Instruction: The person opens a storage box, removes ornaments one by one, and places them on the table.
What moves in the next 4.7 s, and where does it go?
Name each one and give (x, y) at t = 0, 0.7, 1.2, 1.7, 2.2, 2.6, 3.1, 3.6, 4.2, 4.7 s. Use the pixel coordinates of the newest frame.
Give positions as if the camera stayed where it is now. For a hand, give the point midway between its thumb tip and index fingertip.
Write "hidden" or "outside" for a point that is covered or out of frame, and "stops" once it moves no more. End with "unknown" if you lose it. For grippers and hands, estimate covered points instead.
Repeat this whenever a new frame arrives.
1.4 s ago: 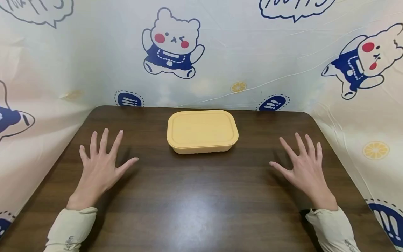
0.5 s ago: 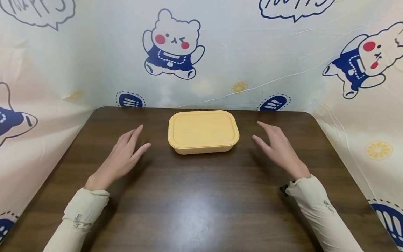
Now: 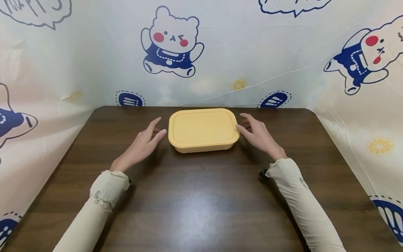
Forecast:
yellow box lid: (204, 127) (206, 129) (207, 128) (207, 126) (207, 125) (208, 124) (208, 120) (212, 130) (212, 154) (212, 168)
left hand: (157, 124) (168, 129) (170, 129) (170, 128) (170, 126) (171, 125) (169, 122) (172, 131) (169, 156) (168, 171)
right hand: (233, 120) (230, 126) (232, 127) (232, 126) (232, 125) (233, 124) (236, 120) (241, 131) (244, 157) (245, 171)

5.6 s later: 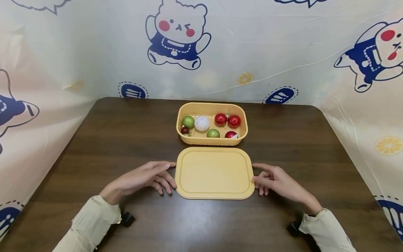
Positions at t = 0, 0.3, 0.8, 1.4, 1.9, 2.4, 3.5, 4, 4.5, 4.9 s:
red and white ball ornament: (232, 136) (232, 136) (232, 136) (232, 136) (232, 136) (227, 136) (227, 138) (229, 133) (239, 124) (248, 117)
left hand: (168, 166) (167, 165) (164, 156) (159, 132) (166, 120) (176, 126) (178, 135) (178, 135) (179, 133) (179, 131)
right hand: (246, 173) (247, 172) (251, 161) (242, 132) (225, 127) (220, 134) (218, 137) (222, 129) (232, 119) (241, 112)

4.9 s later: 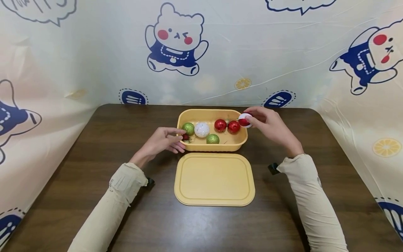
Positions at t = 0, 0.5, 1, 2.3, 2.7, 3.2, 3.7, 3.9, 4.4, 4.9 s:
red and white ball ornament: (245, 120) (260, 115) (260, 126) (259, 130) stops
right hand: (239, 116) (254, 110) (254, 121) (256, 125) (256, 122) (239, 117) (225, 120) (223, 124) (223, 129) (221, 129)

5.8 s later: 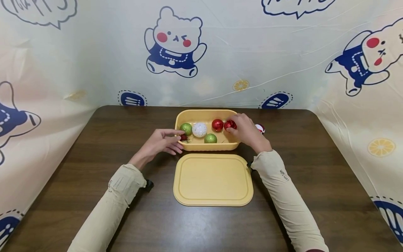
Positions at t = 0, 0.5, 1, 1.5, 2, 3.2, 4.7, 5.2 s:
shiny red ball ornament: (230, 126) (232, 122) (239, 119) (251, 119) (260, 130) (258, 140) stops
right hand: (221, 126) (223, 121) (230, 119) (242, 118) (252, 129) (255, 138) (235, 123) (222, 121)

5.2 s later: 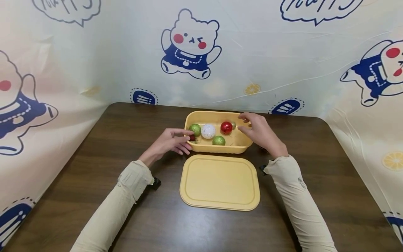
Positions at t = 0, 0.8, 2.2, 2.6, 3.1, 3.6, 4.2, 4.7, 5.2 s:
shiny red ball ornament: (226, 128) (225, 128) (227, 132) (228, 130) (232, 125) (238, 120) (248, 121) (257, 123) (267, 124)
right hand: (232, 124) (222, 127) (219, 132) (219, 129) (224, 124) (230, 120) (241, 120) (250, 124) (261, 124)

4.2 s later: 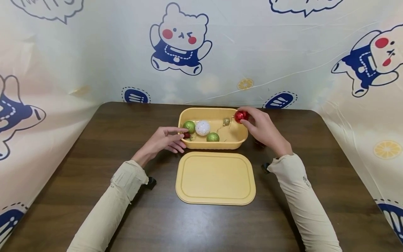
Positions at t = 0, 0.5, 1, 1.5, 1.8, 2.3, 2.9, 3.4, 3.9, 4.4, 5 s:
shiny red ball ornament: (241, 116) (250, 119) (260, 119) (275, 117) (280, 120) (279, 129) (273, 131) stops
right hand: (234, 116) (243, 119) (254, 119) (269, 116) (273, 118) (272, 129) (270, 130) (273, 126) (257, 118) (237, 115) (218, 116)

